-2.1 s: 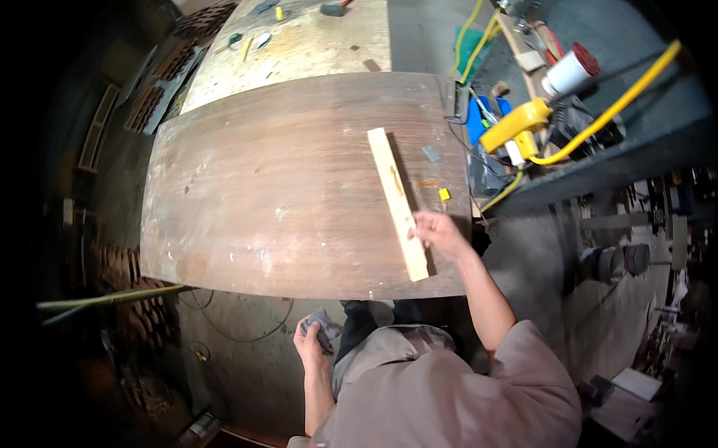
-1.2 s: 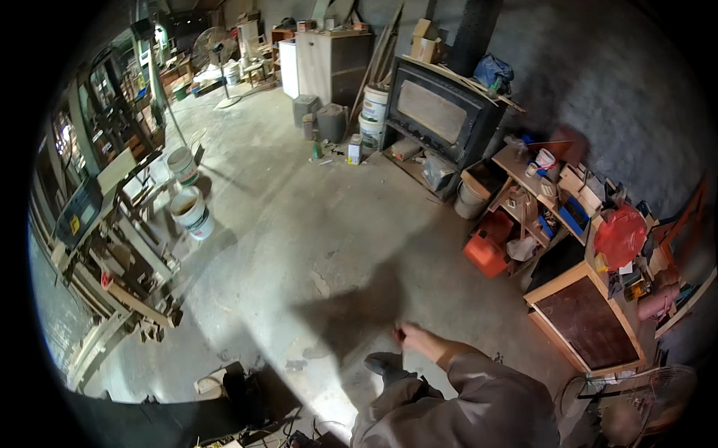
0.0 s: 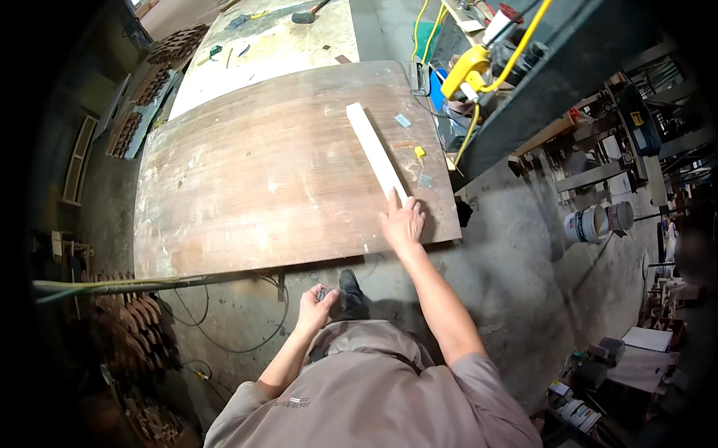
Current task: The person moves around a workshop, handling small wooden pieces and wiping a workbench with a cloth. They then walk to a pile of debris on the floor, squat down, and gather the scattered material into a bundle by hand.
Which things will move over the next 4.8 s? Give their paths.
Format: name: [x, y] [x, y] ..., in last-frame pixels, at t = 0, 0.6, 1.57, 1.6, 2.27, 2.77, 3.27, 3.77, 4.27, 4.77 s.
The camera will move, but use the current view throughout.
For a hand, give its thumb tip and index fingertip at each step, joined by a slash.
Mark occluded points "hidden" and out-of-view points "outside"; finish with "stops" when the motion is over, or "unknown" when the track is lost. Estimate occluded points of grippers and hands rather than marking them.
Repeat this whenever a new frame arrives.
gray cloth: [323, 295] [305, 286] hidden hidden [432, 336] [486, 399] outside outside [355, 417] [311, 356]
small orange-brown wood strip: [403, 144] [392, 154] [457, 361] [456, 366] outside outside hidden hidden hidden hidden
left hand: [336, 291]/[330, 300] [303, 265]/[305, 270] [396, 287]/[400, 286] [399, 291]/[403, 290] [454, 354]/[449, 351] [498, 411]/[495, 410] outside outside [357, 431]/[360, 426] [311, 361]/[310, 354]
right hand: [384, 216]/[396, 188] [400, 144]/[401, 144] [457, 362]/[454, 363] [458, 369]/[454, 370] outside outside outside outside [413, 424]/[419, 413] [432, 249]/[436, 240]

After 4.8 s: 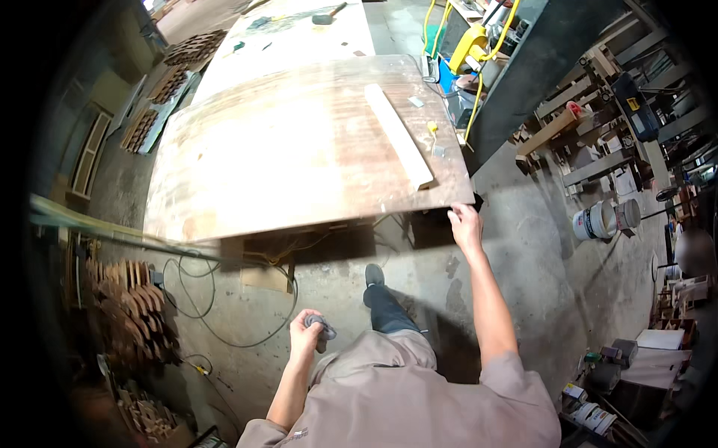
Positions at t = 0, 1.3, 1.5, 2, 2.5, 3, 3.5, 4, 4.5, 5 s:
long pale wooden block: [398, 134] [398, 134] [398, 134] [398, 134] [398, 134] [398, 134] [402, 123] [352, 122] [314, 103] [297, 105]
gray cloth: [321, 329] [290, 187] [290, 187] [290, 187] [290, 187] [290, 187] [290, 187] [302, 175] [302, 188] [283, 169]
small gray-blue rectangular piece: [416, 102] [363, 109] [320, 115] hidden hidden hidden [291, 163] [276, 169] [261, 176] [245, 183]
dark gray hand tool: [429, 67] [429, 67] [429, 67] [430, 67] [419, 65] [451, 56] stops
left hand: [320, 328]/[321, 319] [305, 122]/[318, 123] [321, 132]/[328, 133] [304, 183]/[313, 186] [293, 181]/[299, 183] [285, 183]/[290, 185] [296, 181]/[295, 186] [294, 184]/[280, 170] [293, 206]/[289, 192] [254, 198]/[257, 201]
right hand: [448, 212]/[452, 204] [369, 123]/[376, 120] [373, 132]/[383, 121] [418, 84]/[430, 84] [417, 82]/[424, 77] [448, 74]/[458, 66] [415, 143]/[400, 124] [377, 136]/[368, 119] [337, 113]/[328, 100] [313, 124]/[319, 120]

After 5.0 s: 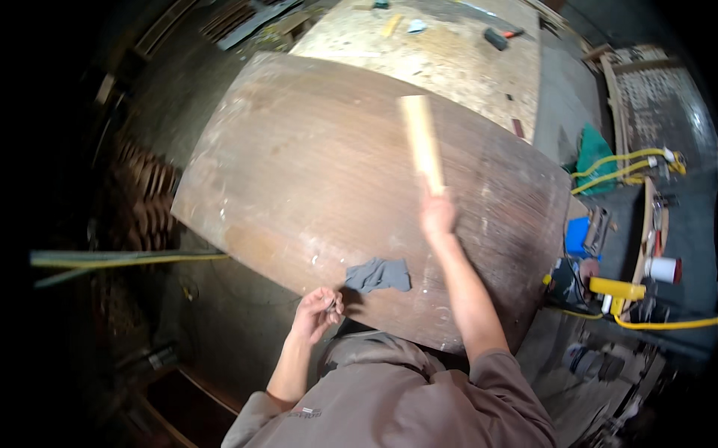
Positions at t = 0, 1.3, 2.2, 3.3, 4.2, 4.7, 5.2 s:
long pale wooden block: [424, 152] [534, 232] [505, 294] [505, 294] [519, 337] [380, 333] [538, 256]
gray cloth: [378, 276] [380, 287] [373, 284] [376, 286] [366, 302] [303, 345] [332, 314]
small yellow block: [547, 279] [547, 279] [532, 124] hidden hidden hidden hidden
left hand: [332, 295]/[334, 297] [357, 293]/[358, 284] [355, 287]/[356, 276] [364, 299]/[355, 269] [351, 309]/[349, 304] [293, 353]/[289, 353] [322, 323]/[318, 326]
right hand: [430, 198]/[439, 193] [502, 267]/[522, 249] [569, 208]/[573, 192] [538, 208]/[536, 192] [500, 354]/[519, 342] [386, 338]/[376, 324] [529, 259]/[543, 243]

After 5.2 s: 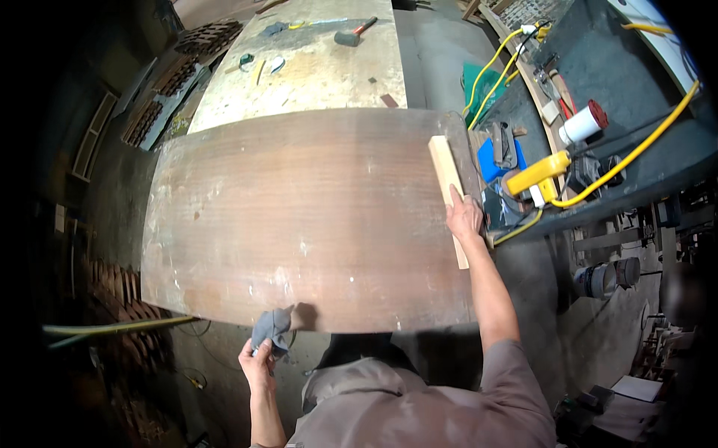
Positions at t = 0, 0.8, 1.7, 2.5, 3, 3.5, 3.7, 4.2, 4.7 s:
long pale wooden block: [451, 197] [469, 163] hidden hidden hidden hidden hidden hidden hidden
gray cloth: [271, 330] [339, 248] [472, 236] hidden hidden hidden hidden hidden hidden
small gray-blue rectangular piece: hidden hidden [459, 333] [602, 225] [578, 145] [546, 72] [534, 45] [490, 4] outside
left hand: [267, 341]/[265, 345] [324, 246]/[326, 245] [460, 318]/[465, 316] [604, 223]/[603, 220] [575, 144]/[569, 139] [543, 69]/[543, 72] [534, 44]/[533, 45] [488, 4]/[485, 5] outside
right hand: [450, 206]/[454, 184] [443, 196]/[452, 182] [506, 377]/[507, 372] [600, 233]/[598, 228] [581, 142]/[575, 137] [547, 70]/[545, 71] [537, 47]/[536, 48] [493, 3]/[487, 1] outside

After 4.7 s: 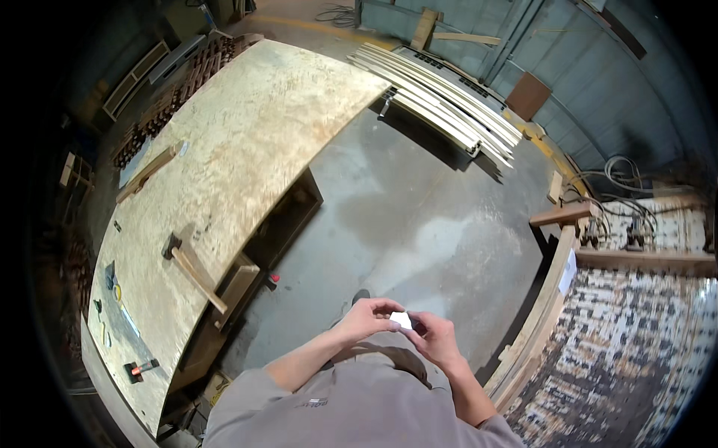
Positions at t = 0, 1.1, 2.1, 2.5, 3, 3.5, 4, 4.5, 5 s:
small gray-blue rectangular piece: [401, 320] [429, 52] outside hidden hidden hidden hidden hidden hidden
left hand: [397, 323]/[400, 312] [422, 50]/[417, 47] [343, 64]/[342, 66] [330, 52]/[327, 55] [288, 50]/[288, 51] [289, 52]/[288, 56] [275, 38]/[274, 39] [302, 19]/[304, 20] [318, 10]/[318, 12]
right hand: [402, 330]/[409, 315] [430, 50]/[431, 54] outside outside [386, 40]/[387, 42] [375, 57]/[376, 61] [346, 49]/[347, 53] [336, 50]/[338, 52] [341, 29]/[339, 30]

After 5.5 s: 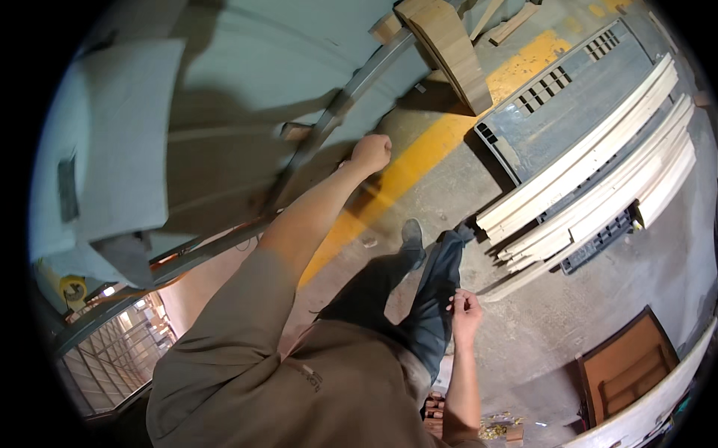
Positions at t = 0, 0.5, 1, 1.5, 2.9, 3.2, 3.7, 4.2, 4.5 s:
left hand: [386, 151]/[386, 147] [416, 100]/[417, 96] [414, 102]/[416, 99] [420, 101]/[421, 99] [479, 107]/[482, 94] unknown
right hand: [459, 295]/[455, 292] [422, 224]/[421, 221] [431, 208]/[431, 203] [437, 209]/[437, 202] [464, 248]/[465, 246] [541, 238]/[546, 231] [542, 279]/[552, 266] [506, 357]/[511, 350] [421, 391]/[421, 389]

